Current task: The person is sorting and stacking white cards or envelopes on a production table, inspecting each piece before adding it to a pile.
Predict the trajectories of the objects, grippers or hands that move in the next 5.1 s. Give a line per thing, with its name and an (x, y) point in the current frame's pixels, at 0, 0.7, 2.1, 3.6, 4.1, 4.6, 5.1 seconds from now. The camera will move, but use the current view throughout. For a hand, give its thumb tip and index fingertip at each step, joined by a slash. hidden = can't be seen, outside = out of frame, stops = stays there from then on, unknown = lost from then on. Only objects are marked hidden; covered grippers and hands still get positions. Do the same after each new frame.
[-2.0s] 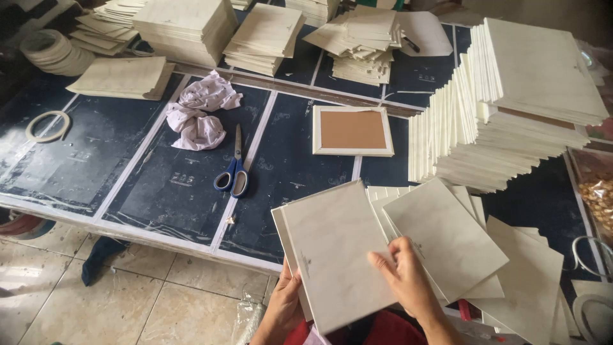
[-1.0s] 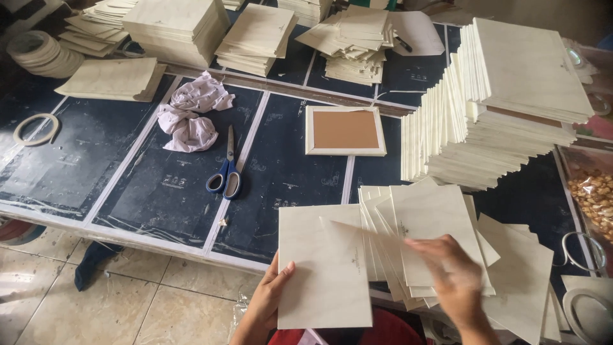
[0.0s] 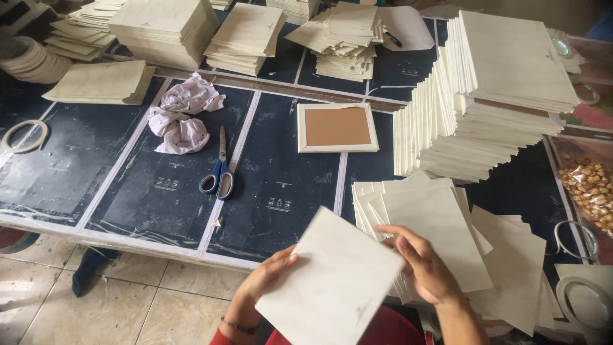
cream card with brown backing: (330, 280) (324, 248) (326, 257) (313, 261) (373, 247) (438, 233) (438, 233)
small stack of cream cards: (324, 280) (324, 253) (322, 259) (310, 263) (302, 260) (323, 250) (318, 247)
left hand: (297, 256)/(312, 249) (288, 261)/(299, 242) (292, 269)/(296, 247) (273, 261)/(284, 259) (271, 259)/(274, 251) (280, 251)/(285, 241) (276, 249)/(282, 236)
right hand: (401, 239)/(375, 230) (380, 268)/(389, 250) (348, 264)/(376, 256) (326, 259)/(347, 239) (394, 238)/(396, 224) (396, 258)/(394, 248) (368, 265)/(363, 261)

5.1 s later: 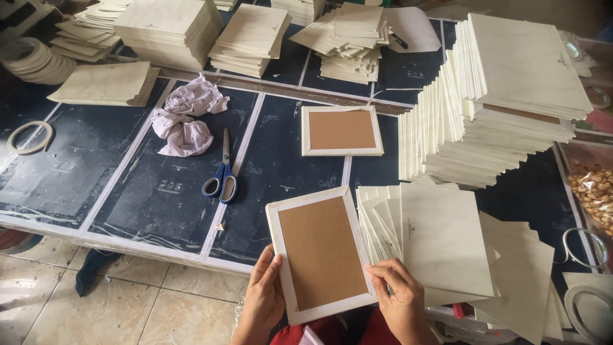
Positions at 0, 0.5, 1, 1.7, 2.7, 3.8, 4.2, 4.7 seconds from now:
small stack of cream cards: (321, 254) (319, 252) (319, 257) (324, 263) (337, 322) (314, 257) (321, 268) (327, 286)
left hand: (278, 256)/(284, 242) (275, 252)/(282, 241) (278, 256)/(286, 247) (285, 265)/(290, 255) (303, 303)/(323, 298) (271, 246)/(282, 244) (274, 259)/(278, 250) (278, 274)/(285, 268)
right hand: (372, 273)/(367, 269) (368, 270)/(369, 270) (373, 271)/(369, 279) (374, 249)/(381, 242) (327, 295)/(338, 284) (359, 286)/(360, 277) (356, 245)/(361, 233) (370, 250)/(367, 253)

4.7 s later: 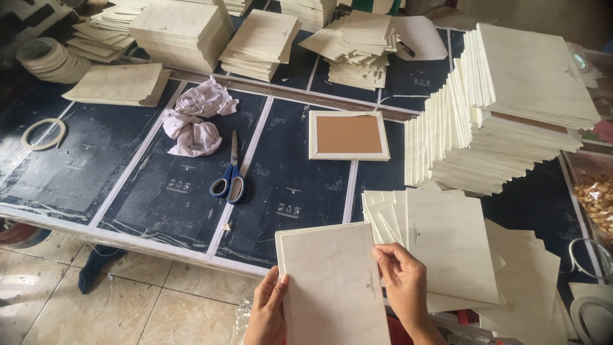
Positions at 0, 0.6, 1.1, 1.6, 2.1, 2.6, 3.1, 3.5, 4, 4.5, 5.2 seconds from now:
small stack of cream cards: (332, 287) (333, 288) (334, 288) (337, 285) (342, 283) (347, 280) stops
left hand: (284, 275)/(290, 268) (284, 282)/(279, 272) (285, 282)/(280, 271) (291, 279)/(285, 267) (295, 276)/(289, 264) (300, 272)/(293, 261) stops
right hand: (376, 253)/(373, 256) (385, 262)/(386, 264) (381, 265)/(384, 266) (392, 264)/(392, 272) (391, 264)/(394, 267) (403, 263)/(400, 268) (401, 262)/(398, 267) stops

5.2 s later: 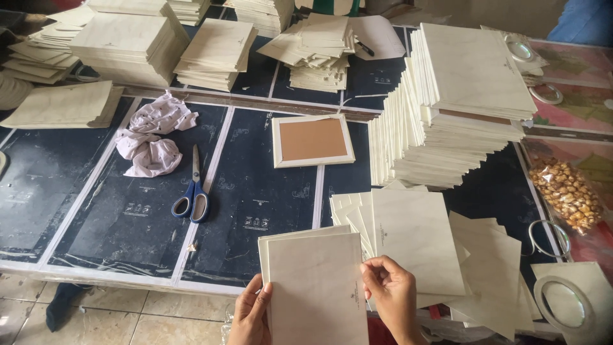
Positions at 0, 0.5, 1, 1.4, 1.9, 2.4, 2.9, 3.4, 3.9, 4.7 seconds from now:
small stack of cream cards: (313, 289) (313, 290) (315, 291) (317, 294) (318, 295) (301, 287) (308, 289) (310, 290) (316, 296) (309, 275)
left hand: (266, 287)/(261, 277) (264, 288)/(259, 277) (267, 285)/(264, 276) (280, 285)/(283, 277) (278, 287)/(283, 277) (262, 281)/(261, 275) (267, 278)/(273, 269) (271, 283)/(279, 273) (279, 288)/(290, 279) (300, 253)/(303, 262)
right hand: (364, 267)/(364, 276) (367, 267)/(365, 277) (364, 277)/(364, 273) (366, 281)/(365, 275) (369, 286)/(355, 273) (368, 276)/(368, 284) (362, 265)/(356, 256) (352, 268)/(348, 272) (360, 271)/(356, 274) (365, 269)/(359, 266)

